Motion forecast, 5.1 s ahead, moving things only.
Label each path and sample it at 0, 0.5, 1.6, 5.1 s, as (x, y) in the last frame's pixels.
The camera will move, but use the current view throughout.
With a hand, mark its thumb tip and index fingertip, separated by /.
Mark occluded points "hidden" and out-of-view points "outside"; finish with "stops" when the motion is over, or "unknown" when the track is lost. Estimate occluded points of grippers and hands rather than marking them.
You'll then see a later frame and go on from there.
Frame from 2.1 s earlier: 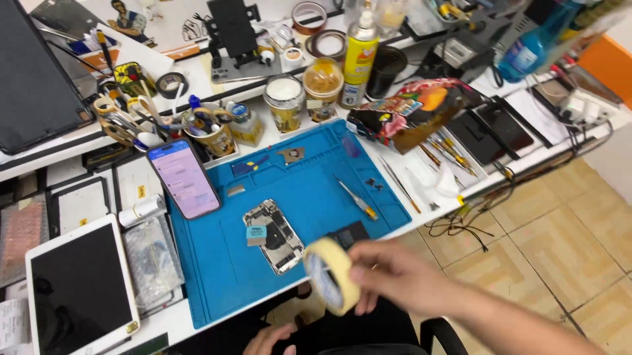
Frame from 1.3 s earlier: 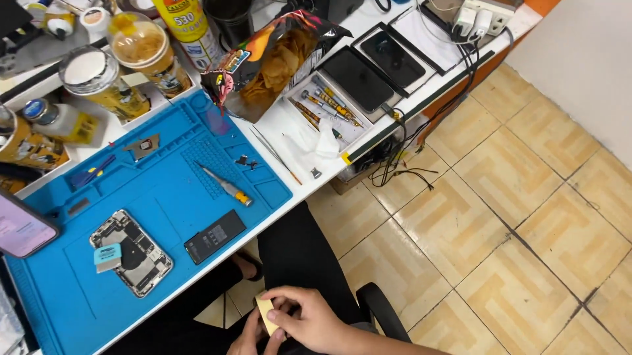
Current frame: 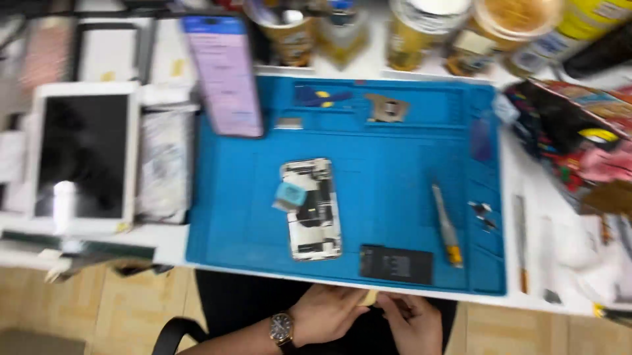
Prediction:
roll of yellow masking tape: (369, 298) (285, 294) (256, 314) hidden
left hand: (366, 310)/(375, 275) (291, 332)/(285, 300) (252, 347)/(247, 322) (314, 348)/(322, 325)
right hand: (383, 297)/(382, 294) (303, 326)/(314, 310) (317, 316)/(322, 317) unknown

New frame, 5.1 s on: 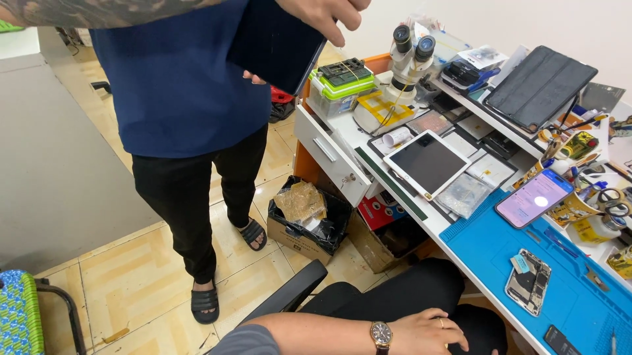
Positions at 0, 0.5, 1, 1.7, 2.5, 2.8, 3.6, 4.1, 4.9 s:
roll of yellow masking tape: hidden hidden outside (443, 342) stops
dark grey tablet: (278, 41) (278, 41) (278, 41) (378, 150) outside outside outside outside outside
left hand: outside outside/(463, 343) (451, 352)/(456, 347) (401, 162)/(410, 164) (386, 333)/(397, 314) (406, 340)/(420, 327) outside outside outside

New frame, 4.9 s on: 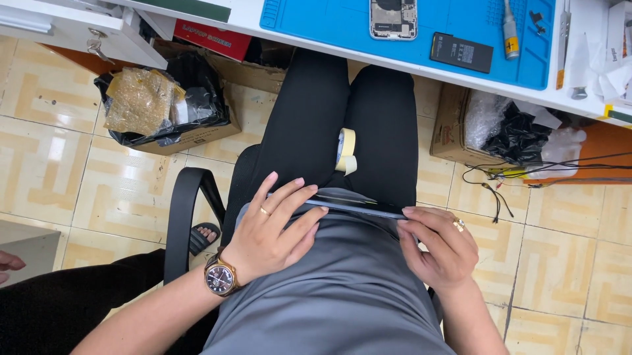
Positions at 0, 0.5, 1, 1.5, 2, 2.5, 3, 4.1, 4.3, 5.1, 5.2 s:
dark grey tablet: (354, 207) (348, 192) (340, 172) (349, 168) (347, 162) (350, 164) (353, 165) (360, 172) (366, 161) (368, 166) (362, 166)
left hand: (316, 224)/(326, 211) (294, 201)/(302, 190) (290, 151)/(299, 141) (302, 148)/(292, 114) (319, 134)/(307, 124) (320, 123)/(305, 127) (340, 132)/(320, 115) (370, 153)/(346, 142) (361, 138)/(339, 140) (316, 150)/(334, 154) (313, 151)/(325, 146)
right hand: (403, 220)/(402, 227) (404, 205)/(403, 208) (405, 157)/(401, 157) (409, 154)/(407, 144) (398, 151)/(405, 138) (394, 145)/(401, 141) (396, 144)/(399, 142) (401, 153)/(403, 149) (411, 158)/(423, 141) (475, 163)/(477, 133) (467, 154)/(465, 119)

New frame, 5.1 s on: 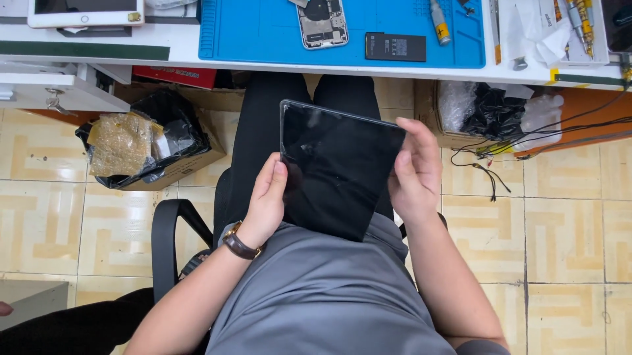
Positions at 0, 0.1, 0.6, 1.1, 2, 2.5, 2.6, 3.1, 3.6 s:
dark grey tablet: (336, 170) (333, 170) (338, 170) (352, 164) (344, 163) (327, 173) (317, 182) (298, 209) (301, 191)
left hand: (275, 164)/(295, 165) (276, 165)/(289, 158) (287, 159)/(305, 150) (295, 169)/(318, 156) (296, 166)/(317, 154) (295, 166)/(292, 131) (283, 169)/(281, 139) (291, 187)/(287, 174) (280, 155)/(287, 145)
right hand: (415, 152)/(412, 123) (398, 146)/(390, 113) (402, 136)/(397, 103) (416, 133)/(425, 99) (403, 127)/(407, 99) (407, 145)/(409, 121) (400, 153)/(401, 132) (357, 179)/(359, 164) (360, 144)/(359, 125)

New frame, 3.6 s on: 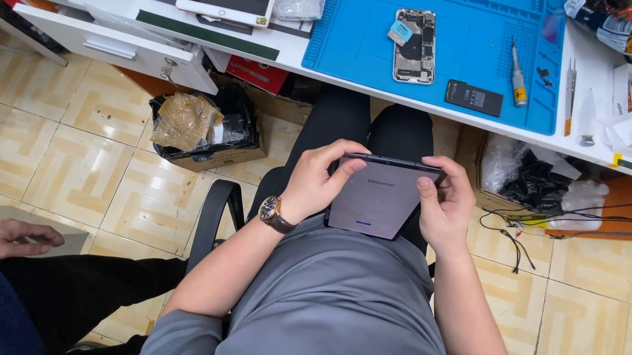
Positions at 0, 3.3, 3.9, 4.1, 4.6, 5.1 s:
roll of yellow masking tape: hidden hidden (443, 173) (422, 149) (367, 110) (381, 112)
dark grey tablet: (380, 194) (294, 195) (364, 165) stops
strip of masking tape: hidden hidden hidden hidden (393, 131) (421, 139)
left hand: (361, 160)/(369, 154) (328, 138)/(320, 149) (418, 139)/(420, 151) (417, 131)/(399, 164) (355, 92)/(334, 119) (390, 131)/(377, 145)

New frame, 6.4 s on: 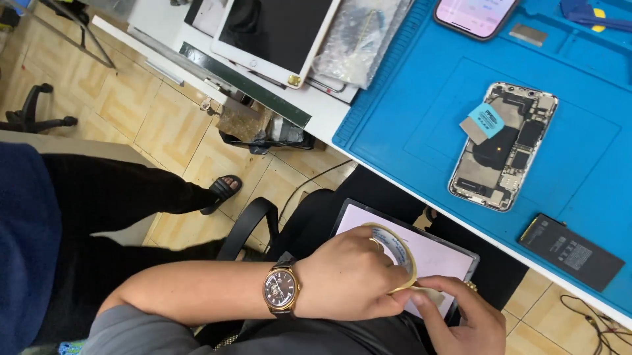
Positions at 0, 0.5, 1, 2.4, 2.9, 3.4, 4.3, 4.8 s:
roll of yellow masking tape: (387, 258) (384, 275) (245, 316) hidden hidden hidden hidden hidden
strip of masking tape: hidden hidden (482, 309) hidden hidden outside (623, 328) outside
left hand: (408, 294)/(401, 276) (396, 315)/(371, 314) outside/(214, 315) unknown
right hand: (412, 290)/(417, 286) (429, 276)/(431, 263) outside/(472, 282) unknown

